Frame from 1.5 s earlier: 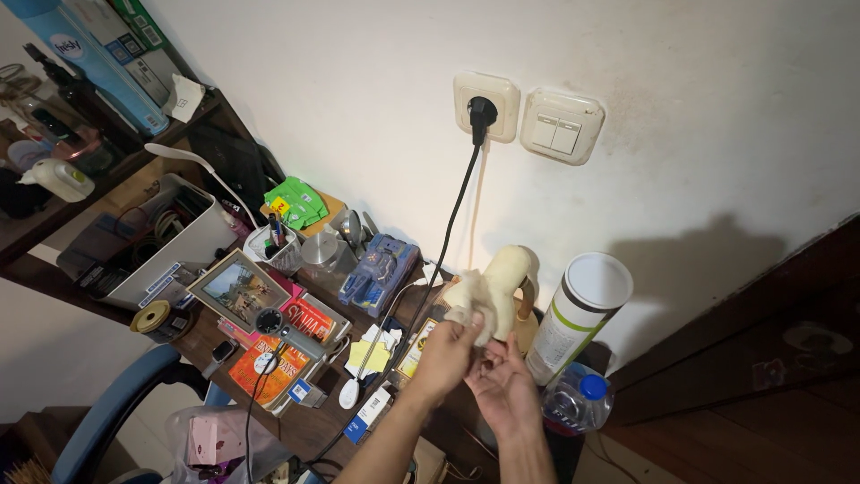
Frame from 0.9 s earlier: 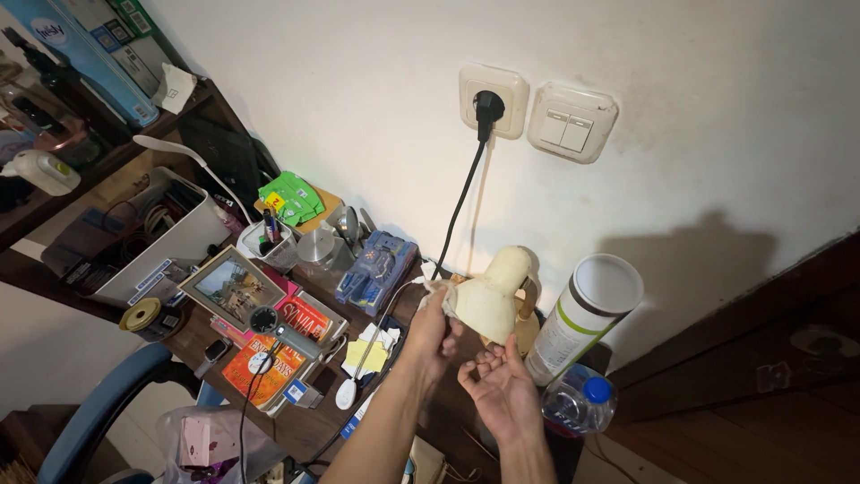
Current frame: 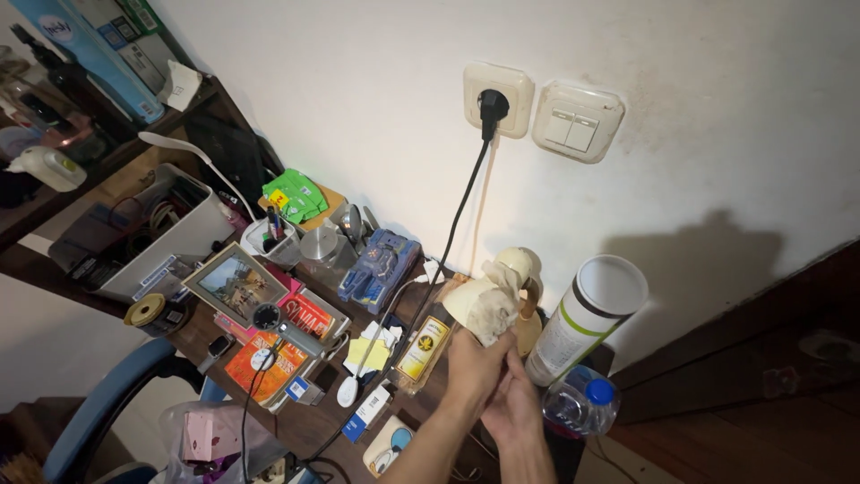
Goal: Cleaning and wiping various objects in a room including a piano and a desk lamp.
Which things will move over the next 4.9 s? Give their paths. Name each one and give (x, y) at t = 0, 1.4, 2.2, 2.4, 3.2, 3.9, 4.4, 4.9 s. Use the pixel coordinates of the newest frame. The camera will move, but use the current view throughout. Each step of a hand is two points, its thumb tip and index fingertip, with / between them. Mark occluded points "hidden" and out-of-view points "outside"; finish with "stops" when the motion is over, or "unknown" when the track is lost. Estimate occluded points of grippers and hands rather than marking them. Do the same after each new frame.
white cleaning wipe: (493, 307) (530, 241) (534, 271) (546, 267) (513, 310) (520, 262) (488, 311) (486, 348)
left hand: (513, 334)/(502, 317) (466, 304)/(470, 319) (467, 301)/(470, 319) (469, 299)/(473, 315) (466, 300)/(472, 312) (465, 303)/(474, 311) (463, 304)/(470, 315) (465, 306)/(478, 310)
right hand: (514, 346)/(489, 333) (496, 260)/(519, 237) (484, 277)/(500, 248) (498, 259)/(506, 241) (479, 330)/(492, 298) (462, 269)/(481, 251) (462, 344)/(470, 305) (524, 319)/(525, 296)

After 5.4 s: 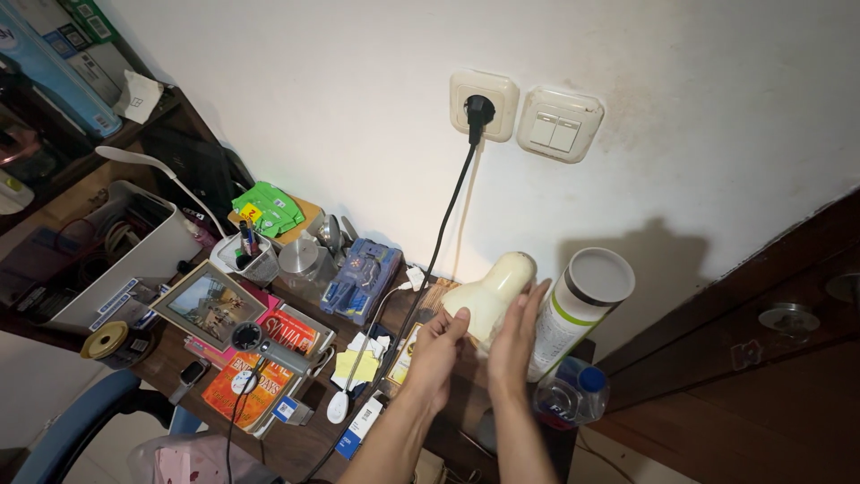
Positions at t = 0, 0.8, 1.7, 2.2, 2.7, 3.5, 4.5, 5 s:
white cleaning wipe: (489, 342) (483, 360) (488, 330) (488, 408) (462, 312) outside outside outside
left hand: (464, 310)/(473, 320) (465, 316)/(474, 325) (464, 315)/(474, 327) (425, 356)/(446, 366) (410, 319)/(453, 320) (421, 482)/(423, 470) outside outside
right hand: (523, 295)/(548, 280) (531, 317)/(500, 300) (488, 363)/(493, 337) (522, 404)/(526, 369) (468, 358)/(461, 327) (436, 473)/(432, 453) outside outside

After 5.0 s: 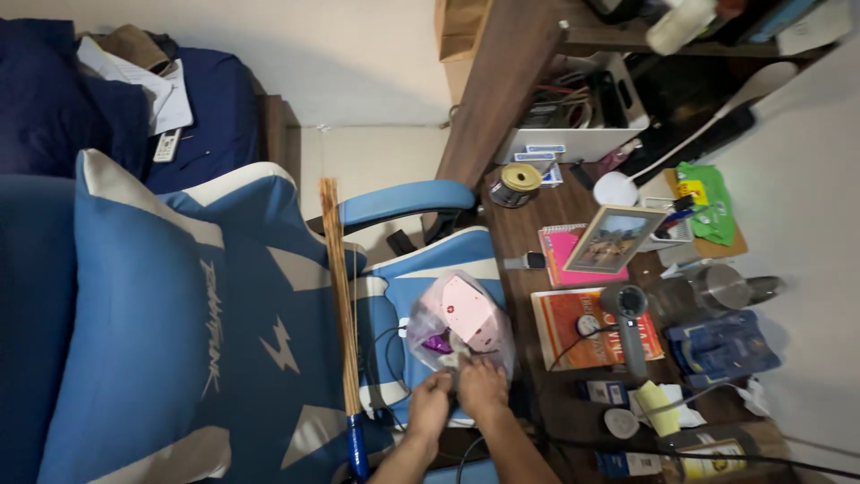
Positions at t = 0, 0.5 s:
right hand: (463, 375)/(457, 355) (466, 361)/(470, 341)

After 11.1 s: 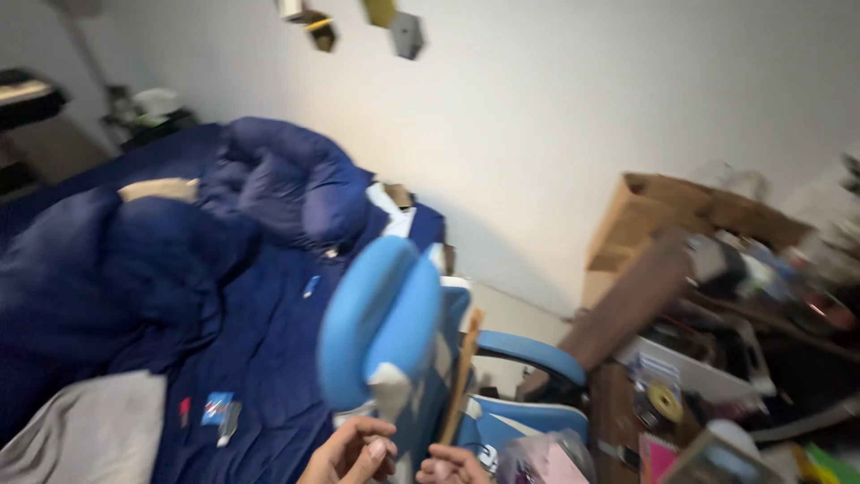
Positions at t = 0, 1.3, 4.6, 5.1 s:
left hand: (379, 445)/(386, 432) outside unknown
right hand: (438, 476)/(434, 447) outside unknown

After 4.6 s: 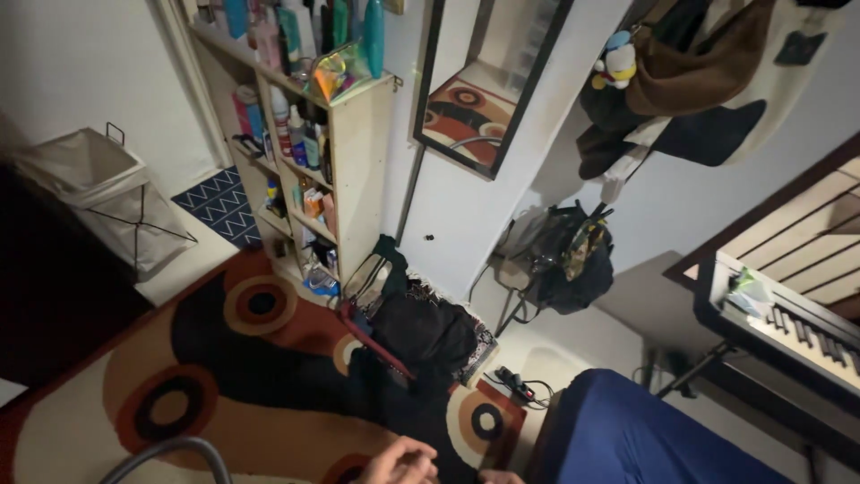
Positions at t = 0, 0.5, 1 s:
left hand: (421, 457)/(423, 454) (411, 410)/(411, 416) (389, 306)/(385, 309)

